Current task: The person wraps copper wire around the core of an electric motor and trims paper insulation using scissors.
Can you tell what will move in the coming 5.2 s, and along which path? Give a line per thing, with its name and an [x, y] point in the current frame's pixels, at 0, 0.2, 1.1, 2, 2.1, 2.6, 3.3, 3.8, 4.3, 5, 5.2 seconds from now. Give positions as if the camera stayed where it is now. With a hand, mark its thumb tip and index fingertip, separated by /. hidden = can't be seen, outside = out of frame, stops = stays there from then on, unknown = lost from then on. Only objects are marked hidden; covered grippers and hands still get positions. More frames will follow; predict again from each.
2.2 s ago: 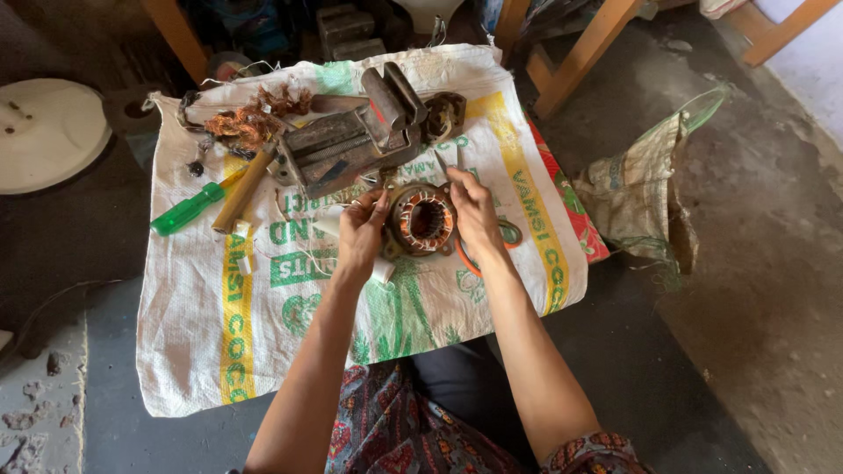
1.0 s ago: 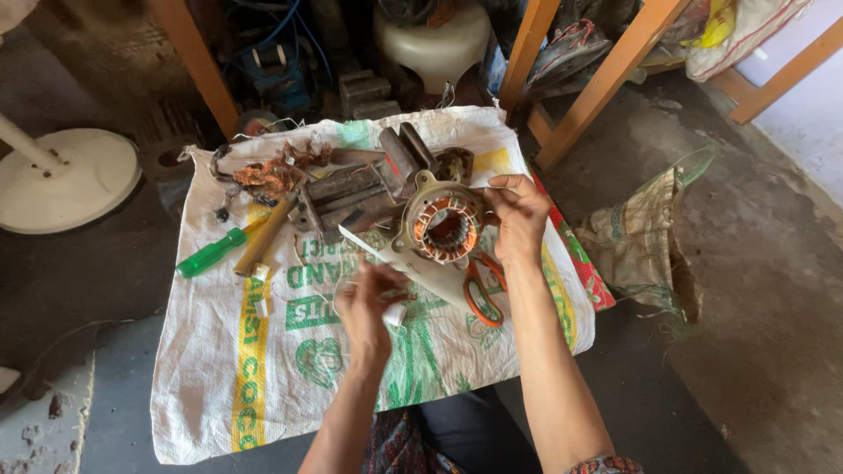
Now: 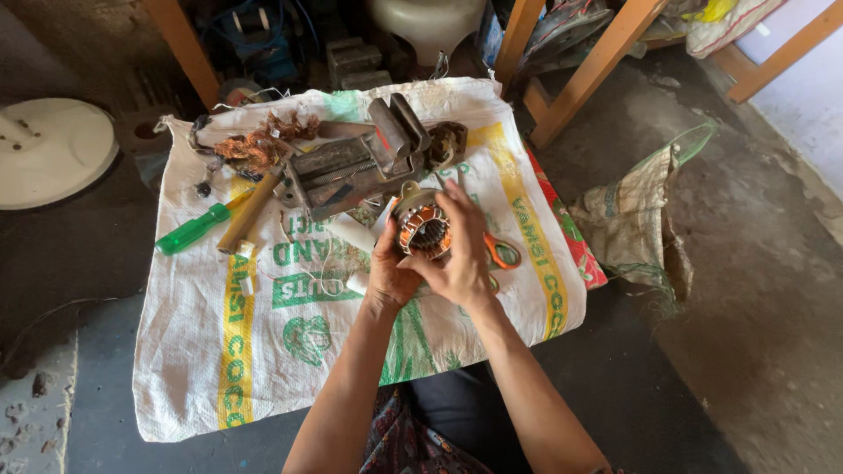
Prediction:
left hand: [387, 219]/[419, 203] [382, 215]/[418, 204] [376, 213]/[416, 203] [378, 211]/[425, 211] [375, 208]/[432, 213] [384, 207]/[436, 219] [381, 204]/[436, 215] [381, 203]/[435, 219] [387, 202]/[436, 221] [390, 209]/[433, 211] [396, 213]/[430, 207]
right hand: [408, 253]/[448, 194] [392, 264]/[428, 193] [390, 255]/[422, 184] [429, 229]/[441, 182] [472, 199]/[467, 175] [426, 223]/[446, 195] [432, 223]/[441, 201] [418, 217]/[430, 191] [427, 208]/[427, 202] [449, 233]/[471, 211] [444, 234]/[455, 235]

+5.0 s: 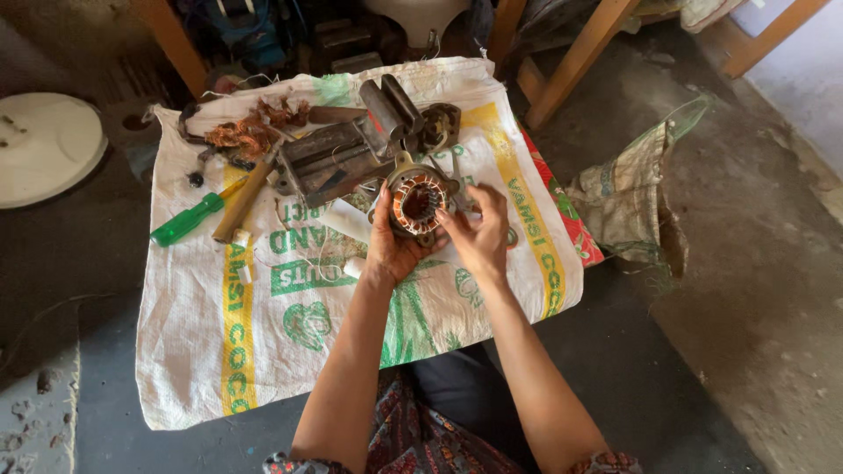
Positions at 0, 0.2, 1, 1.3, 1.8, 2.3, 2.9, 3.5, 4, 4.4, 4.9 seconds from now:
motor stator with copper windings: [419, 201] [424, 201] [423, 207] [424, 228] [433, 216] [430, 200] [433, 190] [391, 184] [392, 194] [405, 199] [433, 214]
white insulation paper sheet: [350, 221] [350, 221] [350, 221] [350, 221] [350, 221] [350, 221] [350, 221] [421, 221] [426, 222] [430, 230] [421, 249]
orange-handled scissors: [469, 211] [469, 211] [469, 211] [469, 211] [469, 211] [469, 211] [548, 207] [506, 212] stops
left hand: [382, 191]/[426, 192] [388, 194]/[423, 188] [383, 197]/[428, 193] [386, 210]/[427, 197] [395, 200]/[431, 192] [410, 198]/[419, 177] [458, 208]/[392, 152] [394, 191]/[351, 161] [395, 204]/[356, 169] [418, 209]/[361, 167] [446, 239]/[382, 166]
right hand: [441, 212]/[463, 191] [438, 214]/[449, 215] [460, 214]/[458, 217] [478, 217]/[487, 202] [471, 217]/[470, 209] [478, 230]/[488, 200] [481, 236]/[502, 196] [412, 254]/[407, 229] [463, 209]/[445, 195] [458, 227]/[456, 196] [432, 259]/[480, 197]

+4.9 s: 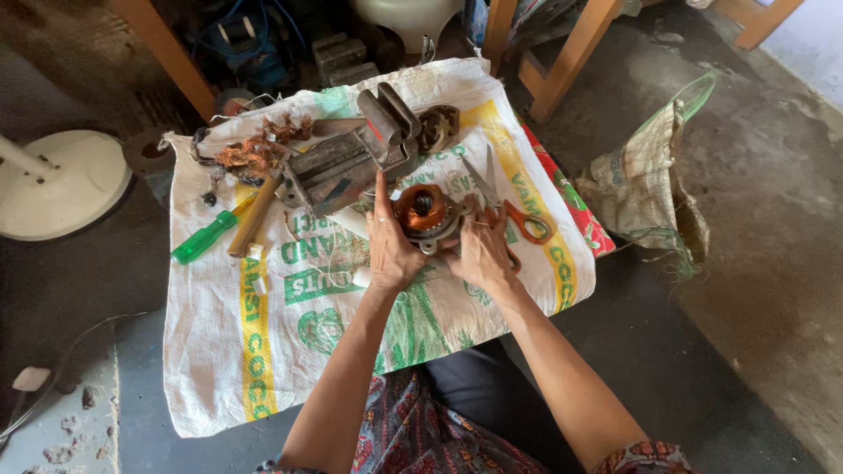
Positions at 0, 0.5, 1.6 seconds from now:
left hand: [441, 239]/[371, 171] [407, 252]/[370, 185] [414, 207]/[376, 195]
right hand: [430, 259]/[474, 194] [484, 219]/[476, 205] [423, 216]/[446, 198]

